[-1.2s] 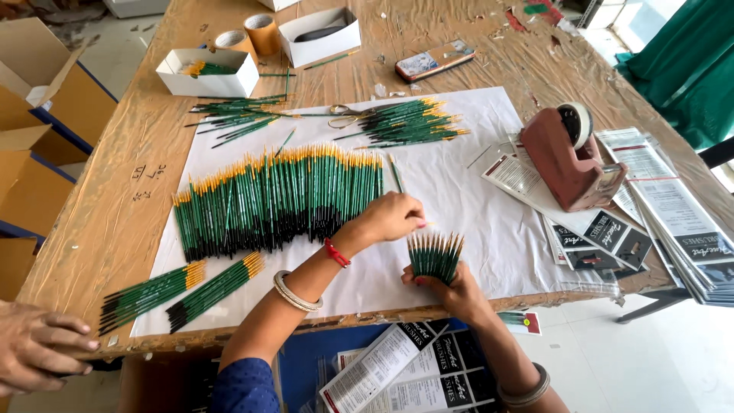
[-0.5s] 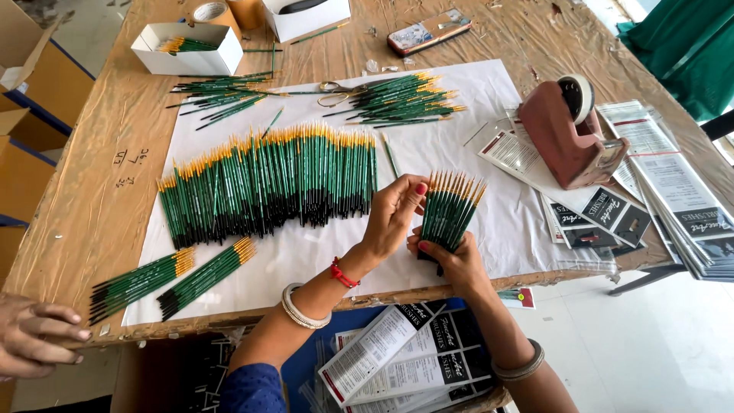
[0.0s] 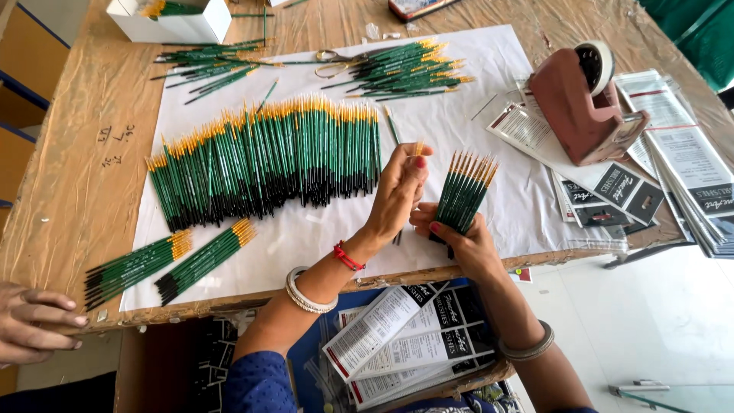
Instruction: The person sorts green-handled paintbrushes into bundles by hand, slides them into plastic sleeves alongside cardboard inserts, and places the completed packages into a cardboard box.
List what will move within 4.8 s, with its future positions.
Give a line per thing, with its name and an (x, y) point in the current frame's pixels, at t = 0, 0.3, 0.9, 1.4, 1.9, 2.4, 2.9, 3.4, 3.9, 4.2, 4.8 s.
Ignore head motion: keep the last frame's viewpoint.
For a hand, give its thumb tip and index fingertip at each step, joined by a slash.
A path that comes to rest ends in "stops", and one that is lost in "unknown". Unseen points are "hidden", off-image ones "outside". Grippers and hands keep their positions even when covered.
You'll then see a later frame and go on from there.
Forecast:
bundle of green paintbrushes: (461, 201) (463, 202) (451, 200) (422, 184) (416, 175) (311, 213) (282, 236) (284, 232) (264, 248) stops
bundle of green paintbrushes: hidden hidden hidden (474, 211) (484, 213) (473, 183) (397, 129) (434, 109) (454, 203) (448, 197) (442, 200)
left hand: (425, 161)/(435, 159) (450, 183)/(449, 179) (444, 179)/(447, 178) (439, 174)/(448, 172) (437, 171)/(440, 173) (335, 221)/(304, 215) (311, 247)/(276, 224) (309, 238)/(276, 220) (442, 211)/(448, 200) (467, 231)/(479, 215) (453, 217)/(470, 196)
right hand: (433, 224)/(423, 208) (438, 226)/(431, 212) (433, 232)/(424, 216) (441, 230)/(427, 215) (454, 219)/(437, 204) (456, 184)/(448, 190) (387, 126)/(411, 131) (424, 121)/(429, 118) (434, 228)/(423, 224) (432, 228)/(431, 205) (428, 232)/(419, 226)

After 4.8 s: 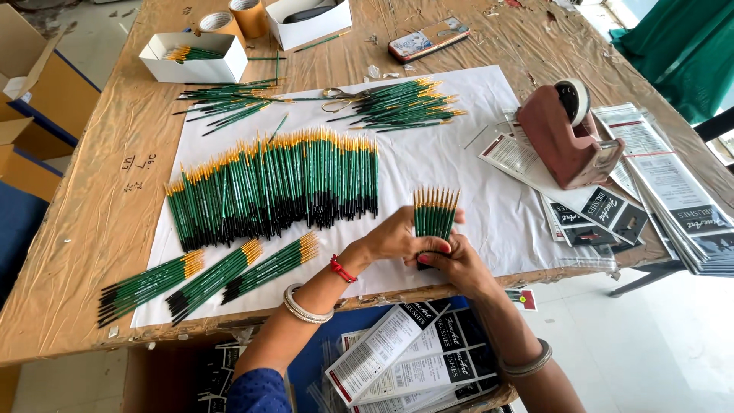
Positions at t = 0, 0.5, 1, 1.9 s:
bundle of green paintbrushes: (432, 226) (441, 221) stops
left hand: (441, 240)/(456, 221) (431, 206)/(429, 198) (442, 205)/(437, 205) (450, 214)/(449, 207)

